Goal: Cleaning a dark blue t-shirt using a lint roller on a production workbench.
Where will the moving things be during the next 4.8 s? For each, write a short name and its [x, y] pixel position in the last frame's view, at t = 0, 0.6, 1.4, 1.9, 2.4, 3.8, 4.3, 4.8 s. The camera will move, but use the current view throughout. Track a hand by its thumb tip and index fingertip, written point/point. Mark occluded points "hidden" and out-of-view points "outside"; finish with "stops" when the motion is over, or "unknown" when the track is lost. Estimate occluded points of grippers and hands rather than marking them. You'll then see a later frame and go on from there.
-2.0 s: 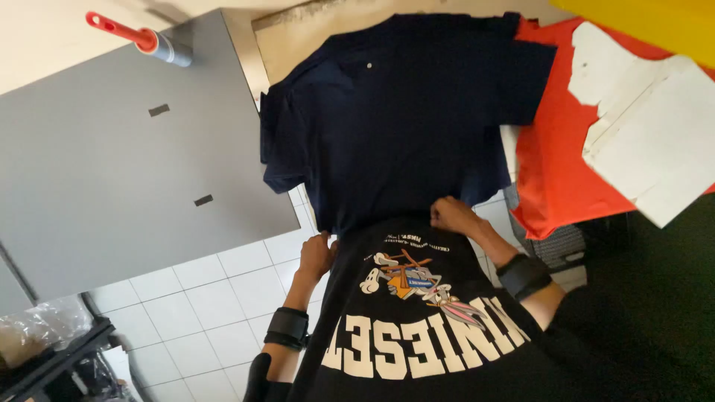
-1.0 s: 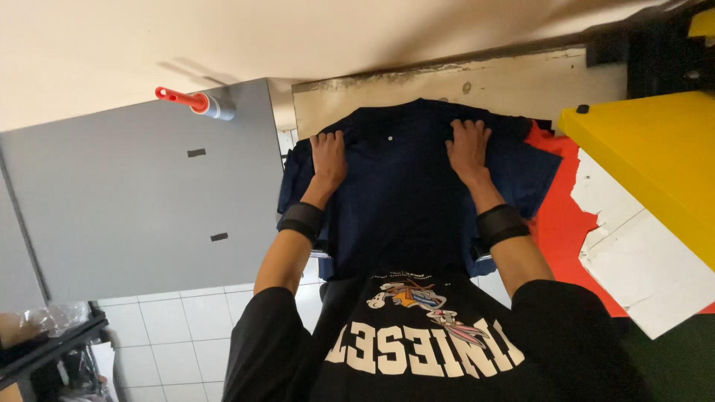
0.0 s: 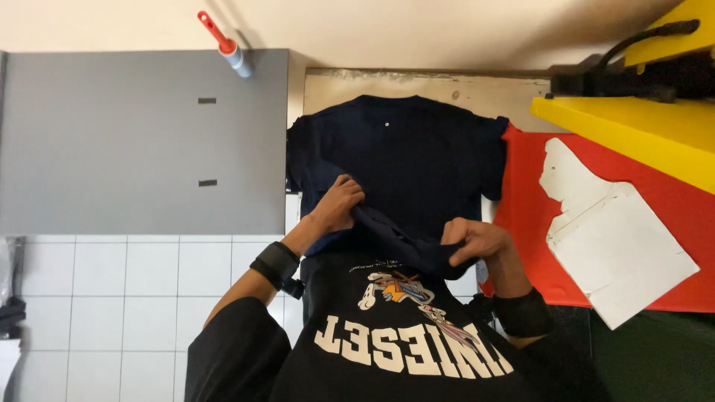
dark blue t-shirt: [391, 232] [356, 246] [270, 165] [308, 59] [231, 93] [266, 165] [279, 172] [283, 165]
left hand: [349, 213]/[361, 199] [257, 252]/[265, 227] outside outside outside [211, 165]/[193, 107] [224, 153]/[198, 111] [250, 143]/[227, 89]
right hand: [449, 259]/[467, 259] [446, 234]/[441, 246] [494, 206]/[487, 187] unknown

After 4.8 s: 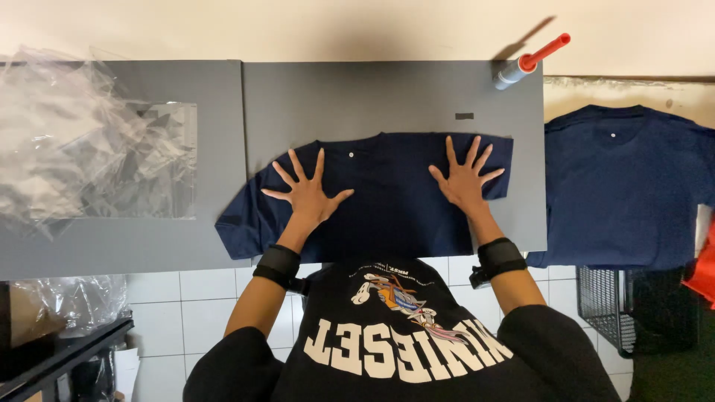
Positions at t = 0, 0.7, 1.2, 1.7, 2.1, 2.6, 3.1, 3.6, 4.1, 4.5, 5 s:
dark blue t-shirt: [380, 203] [383, 180] [375, 182] [369, 174] stops
lint roller with red handle: [526, 64] [526, 64] [526, 64] [520, 97] [454, 156] [497, 143] [439, 166] [497, 139] [434, 145] [495, 123] [420, 144]
left hand: [352, 194]/[321, 151] [346, 153]/[311, 108] [355, 165]/[318, 119] [367, 182]/[348, 141] stops
right hand: [429, 168]/[450, 139] [452, 121]/[469, 95] [534, 43]/[605, 13] [516, 108]/[528, 113] [459, 170]/[466, 161] [493, 156]/[502, 150] [442, 175]/[448, 168] [493, 152]/[500, 148] [435, 157]/[440, 153] [491, 134]/[496, 130] [424, 153]/[430, 149]

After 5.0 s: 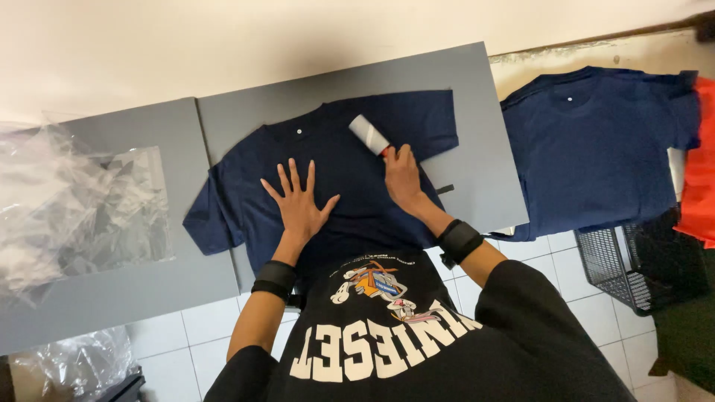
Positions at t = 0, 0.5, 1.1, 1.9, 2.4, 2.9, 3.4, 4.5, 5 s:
lint roller with red handle: [382, 148] [457, 103] [438, 145] [450, 152] [414, 149] [480, 133] [396, 125] [389, 142] [406, 139]
left hand: [337, 196]/[311, 161] [334, 196]/[308, 161] [335, 196]/[309, 161] [335, 195]/[309, 160] [333, 197]/[307, 163] [332, 197]/[307, 162] [332, 195]/[305, 161] [346, 195]/[318, 161] [237, 197]/[203, 180]
right hand: [387, 156]/[392, 151] [456, 119]/[462, 111] [433, 158]/[439, 157] [446, 165]/[451, 162] [418, 162]/[423, 160] [471, 142]/[479, 138] [397, 139]/[403, 131] [389, 153]/[395, 138] [405, 148]/[409, 134]

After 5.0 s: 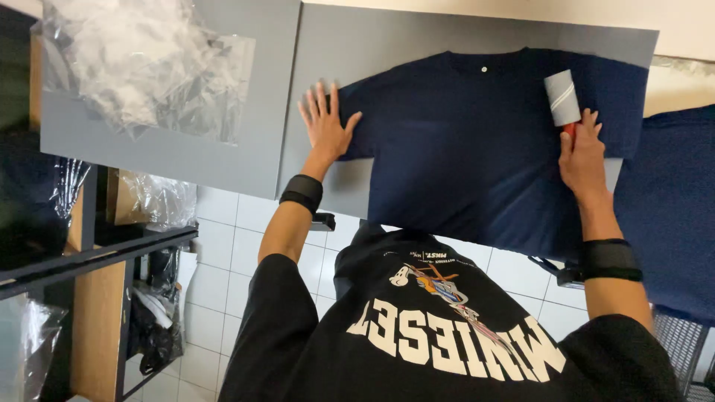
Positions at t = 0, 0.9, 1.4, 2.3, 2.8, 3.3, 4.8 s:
dark blue t-shirt: [475, 154] [607, 203] stops
lint roller with red handle: [569, 122] [492, 149] [445, 178] [468, 176] [460, 156] [504, 133] [487, 128]
left hand: [361, 115]/[337, 86] [396, 169]/[396, 119] [418, 196]/[430, 159] [419, 193]/[430, 147] [421, 190]/[432, 142] [419, 191]/[427, 141] [419, 182]/[422, 138]
right hand: [564, 132]/[577, 118] [488, 161]/[494, 157] [443, 190]/[453, 185] [465, 187]/[471, 185] [461, 170]/[468, 165] [499, 146]/[505, 145] [480, 142]/[488, 141]

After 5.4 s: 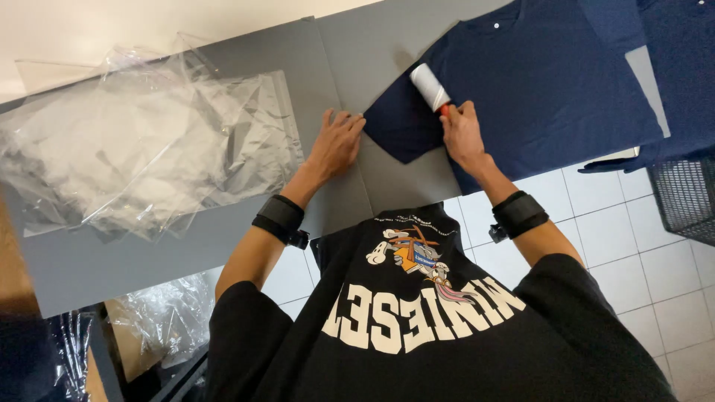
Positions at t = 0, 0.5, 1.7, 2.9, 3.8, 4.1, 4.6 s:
dark blue t-shirt: [538, 103] [538, 103] [553, 92] [507, 74] stops
lint roller with red handle: [441, 105] [400, 155] [495, 118] [454, 50] outside [479, 84] outside
left hand: [356, 140]/[361, 125] [365, 136]/[368, 124] [407, 142]/[386, 123] [439, 108]/[401, 64] [439, 121]/[395, 67] stops
right hand: [441, 118]/[447, 116] [406, 169]/[408, 160] [497, 126]/[503, 115] [465, 55]/[459, 44] [482, 9]/[483, 0] [488, 91]/[489, 79] outside

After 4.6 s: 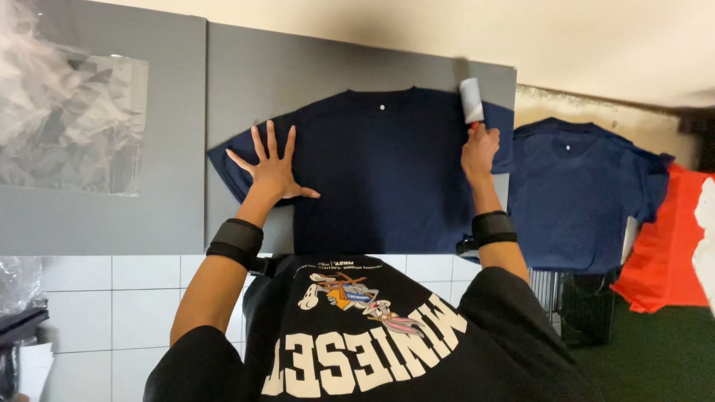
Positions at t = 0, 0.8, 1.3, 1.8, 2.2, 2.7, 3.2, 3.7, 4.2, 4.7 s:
lint roller with red handle: [475, 121] [482, 107] [397, 198] [455, 168] [471, 170] [433, 166] [437, 128] [354, 173] [351, 227] [346, 205]
left hand: [318, 197]/[291, 125] [317, 195]/[292, 123] [316, 192]/[289, 120] [316, 191]/[290, 119] [316, 191]/[286, 120] [309, 197]/[285, 124] [309, 188]/[278, 117] [292, 150]/[274, 117] stops
right hand: [472, 128]/[476, 128] [479, 119]/[483, 118] [399, 210]/[402, 200] [453, 181]/[456, 178] [467, 181]/[474, 174] [435, 174]/[438, 168] [439, 136]/[442, 132] [359, 181]/[357, 171] [364, 230]/[351, 221] [354, 209]/[346, 200]

